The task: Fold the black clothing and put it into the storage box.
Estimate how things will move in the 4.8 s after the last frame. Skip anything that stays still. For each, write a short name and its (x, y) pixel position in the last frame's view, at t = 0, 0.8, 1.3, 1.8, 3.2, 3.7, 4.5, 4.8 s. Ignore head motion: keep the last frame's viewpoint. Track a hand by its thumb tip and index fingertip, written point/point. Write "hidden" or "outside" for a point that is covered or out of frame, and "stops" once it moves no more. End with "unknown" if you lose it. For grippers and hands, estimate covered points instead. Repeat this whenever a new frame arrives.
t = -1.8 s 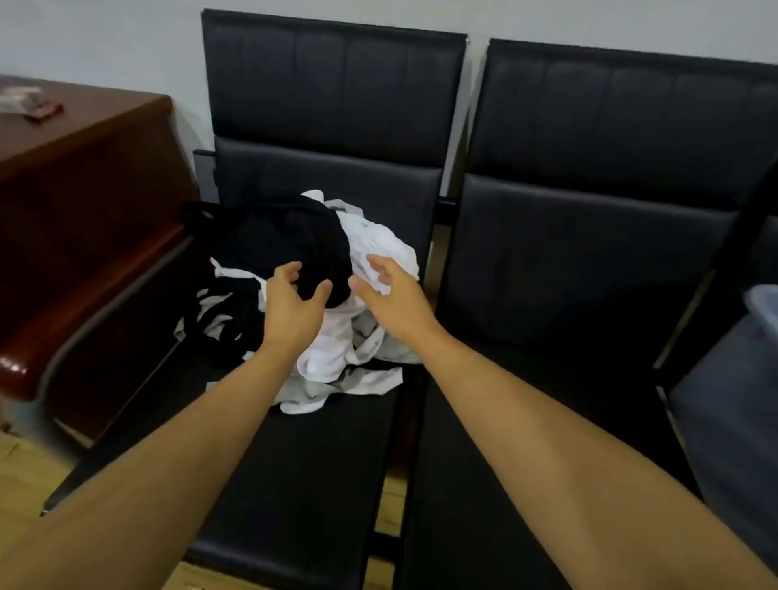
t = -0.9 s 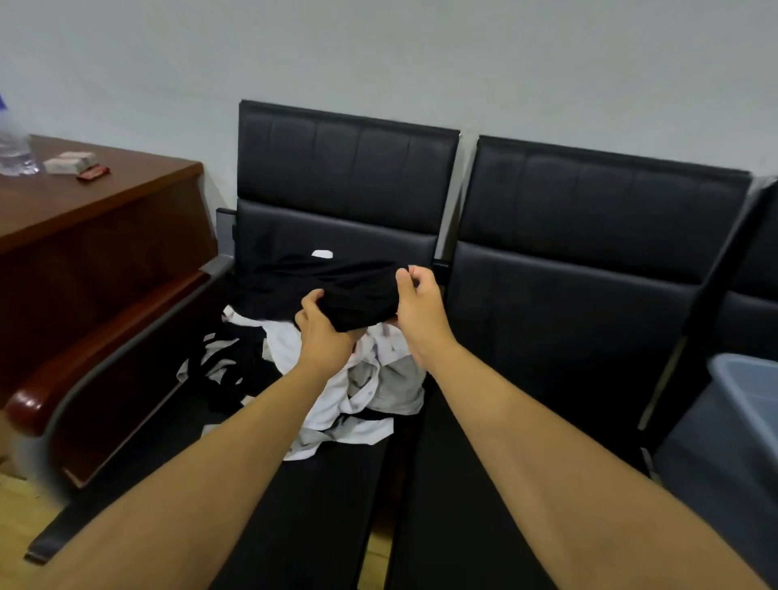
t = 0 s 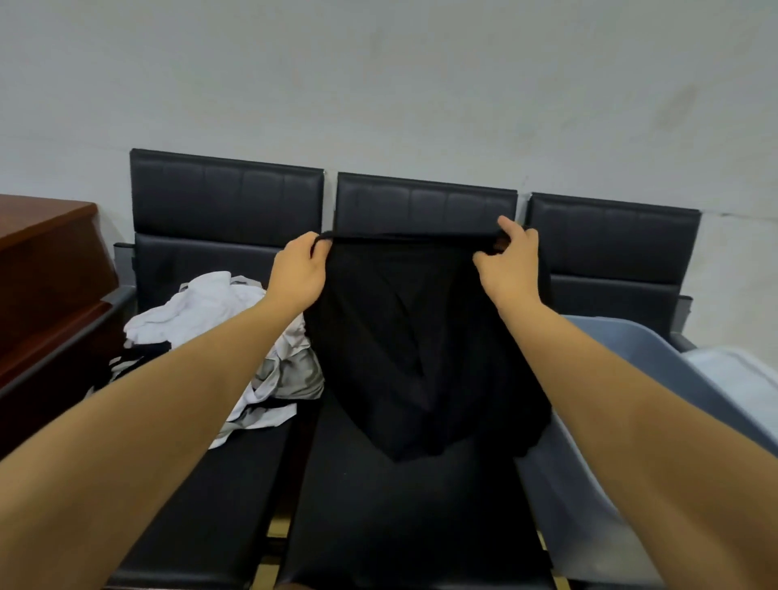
black garment: (416, 341) (383, 347) (363, 371) (363, 365) (372, 438) (372, 456) (372, 452) (382, 457)
left hand: (323, 237)/(325, 262) (371, 183)/(386, 204) (264, 198)/(281, 208) (164, 239)/(173, 237) (263, 413)/(260, 421) (261, 390)/(268, 389) (299, 389)/(293, 389) (387, 481)/(378, 445)
right hand: (478, 253)/(504, 216) (375, 356)/(413, 307) (473, 389)/(478, 386) (548, 350)/(553, 347) (480, 431)/(490, 428) (488, 396)/(480, 394) (447, 387)/(446, 378) (372, 424)/(364, 408)

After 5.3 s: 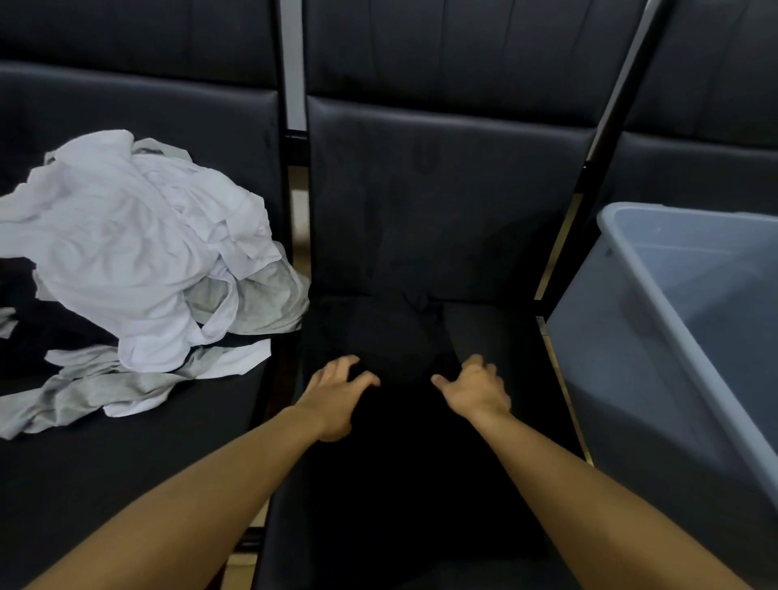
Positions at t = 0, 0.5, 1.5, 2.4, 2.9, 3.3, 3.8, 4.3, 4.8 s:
black garment: (401, 432) (387, 424) (381, 438) (378, 443) (381, 445) (381, 424) (381, 453) (384, 446) (387, 430)
left hand: (343, 417)/(371, 376) (337, 391)/(320, 402) (314, 374)/(298, 349) (333, 413)/(285, 398) (348, 425)/(322, 429) (327, 379)/(323, 374) (329, 403)/(308, 394) (358, 460)/(372, 434) (373, 435)/(348, 435)
right hand: (434, 376)/(471, 364) (429, 383)/(449, 393) (436, 384)/(457, 372) (430, 404)/(454, 410) (409, 424)/(428, 436) (430, 399)/(430, 404) (422, 422)/(456, 406) (403, 459)/(412, 428) (404, 432)/(429, 421)

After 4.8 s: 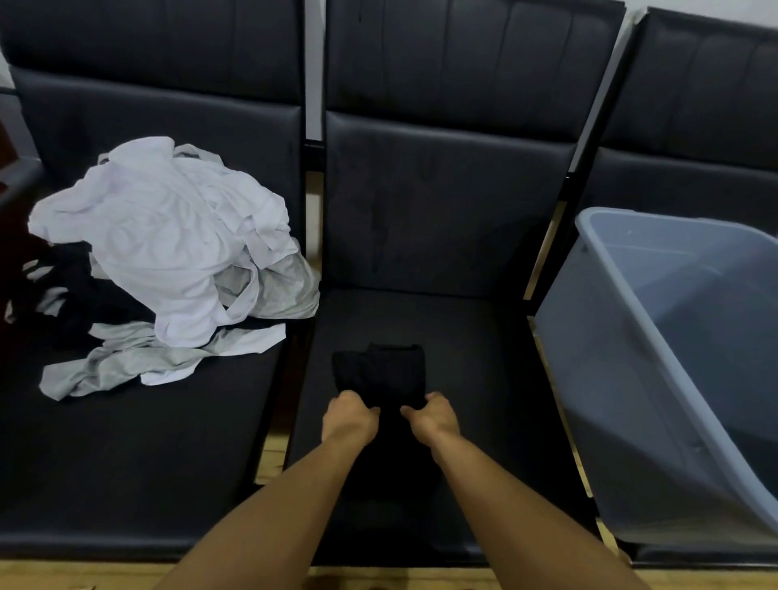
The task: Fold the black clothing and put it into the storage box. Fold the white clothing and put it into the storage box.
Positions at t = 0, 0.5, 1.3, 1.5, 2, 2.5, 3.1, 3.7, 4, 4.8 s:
black garment: (388, 408) (471, 326) (696, 304) (654, 349) hidden hidden hidden hidden hidden hidden
white tank top: (194, 234) (194, 234) (194, 234) (194, 234) (194, 234) (194, 234) (194, 234) (270, 244) (271, 256) (346, 228)
left hand: (376, 407)/(354, 408) (473, 296)/(462, 301) (697, 278)/(682, 276) (704, 272)/(684, 273) (613, 209)/(623, 211) (297, 203)/(309, 208) (167, 233)/(167, 235) (236, 197)/(237, 186) (235, 155)/(243, 157) outside
right hand: (404, 405)/(426, 398) (492, 297)/(505, 286) (741, 275)/(740, 269) (697, 291)/(707, 296) (665, 219)/(652, 227) (349, 210)/(343, 218) (235, 231)/(232, 240) (265, 220)/(262, 221) (245, 185)/(268, 169) (350, 139)/(362, 127)

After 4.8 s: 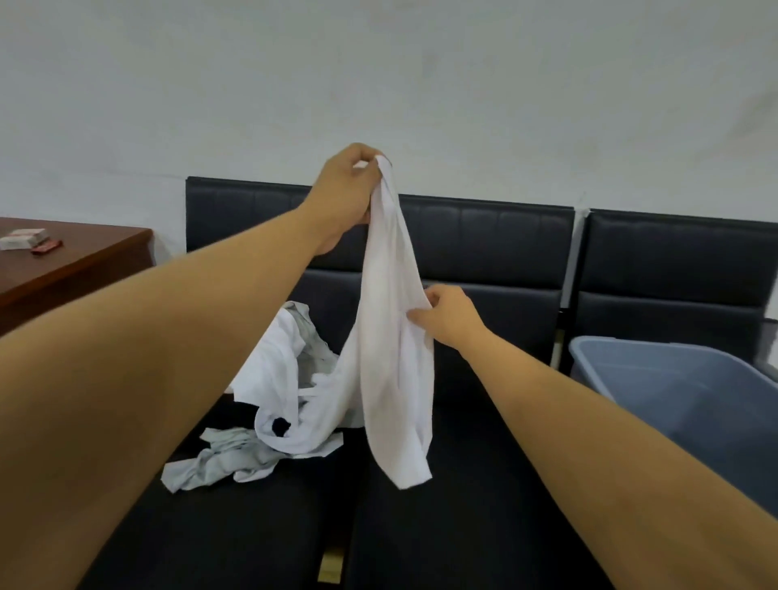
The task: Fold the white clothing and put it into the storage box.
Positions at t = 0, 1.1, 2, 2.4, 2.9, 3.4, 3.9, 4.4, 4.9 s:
white tank top: (391, 353) (442, 339) (434, 448) (431, 442) (455, 291) (444, 431) (466, 528) (466, 522) (462, 514)
left hand: (376, 164)/(388, 166) (337, 209)/(336, 219) (273, 364)/(301, 381) (296, 369)/(324, 355) (344, 260)/(344, 225) (307, 413)/(329, 416) (301, 536)/(311, 535) outside (386, 511)/(386, 520)
right hand: (410, 312)/(415, 304) (660, 312)/(688, 281) (656, 429)/(624, 450) (618, 396)/(597, 390) (618, 284)/(641, 239) (627, 447)/(596, 460) (636, 547)/(611, 566) (617, 560)/(595, 580) (603, 549)/(609, 552)

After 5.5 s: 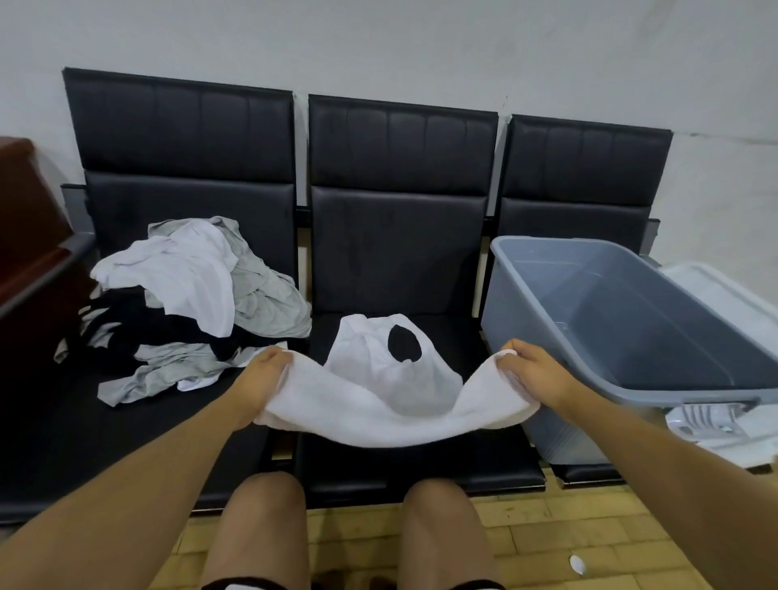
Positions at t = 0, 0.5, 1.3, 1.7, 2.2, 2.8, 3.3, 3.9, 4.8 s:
white tank top: (391, 401) (383, 378) (387, 399) (382, 392) (377, 404) (371, 402) (371, 403) (370, 372) (373, 406)
left hand: (287, 351)/(293, 361) (269, 302)/(269, 309) (352, 338)/(337, 327) (389, 396)/(368, 389) (353, 391)/(376, 366) (322, 378)/(303, 385) (324, 376)/(316, 385) (310, 333)/(317, 332) (332, 368)/(328, 367)
right hand: (498, 357)/(502, 367) (486, 302)/(483, 307) (417, 325)/(418, 320) (375, 360)/(366, 343) (392, 376)/(413, 362) (412, 368)/(432, 372) (415, 374)/(434, 373) (432, 337)/(433, 334) (411, 365)/(412, 355)

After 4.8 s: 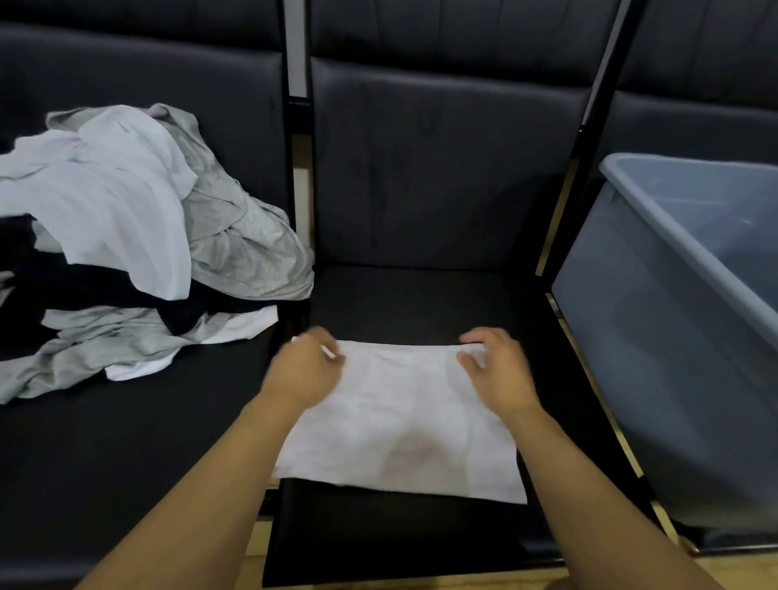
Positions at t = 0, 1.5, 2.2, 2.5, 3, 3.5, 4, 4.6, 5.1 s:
white tank top: (404, 416) (397, 411) (417, 355) (406, 387) (417, 414) (405, 408) (407, 406) (480, 339) outside
left hand: (341, 356)/(335, 354) (361, 382)/(345, 395) (364, 304)/(351, 279) (355, 326)/(351, 306) (406, 396)/(403, 391) (373, 390)/(377, 386) (387, 395)/(364, 392) (467, 297)/(460, 291) outside/(764, 103)
right hand: (460, 353)/(462, 337) (426, 401)/(444, 406) (454, 331)/(479, 301) (436, 352)/(455, 336) (438, 369)/(435, 351) (425, 397)/(418, 386) (425, 396)/(451, 400) (516, 302)/(533, 294) outside

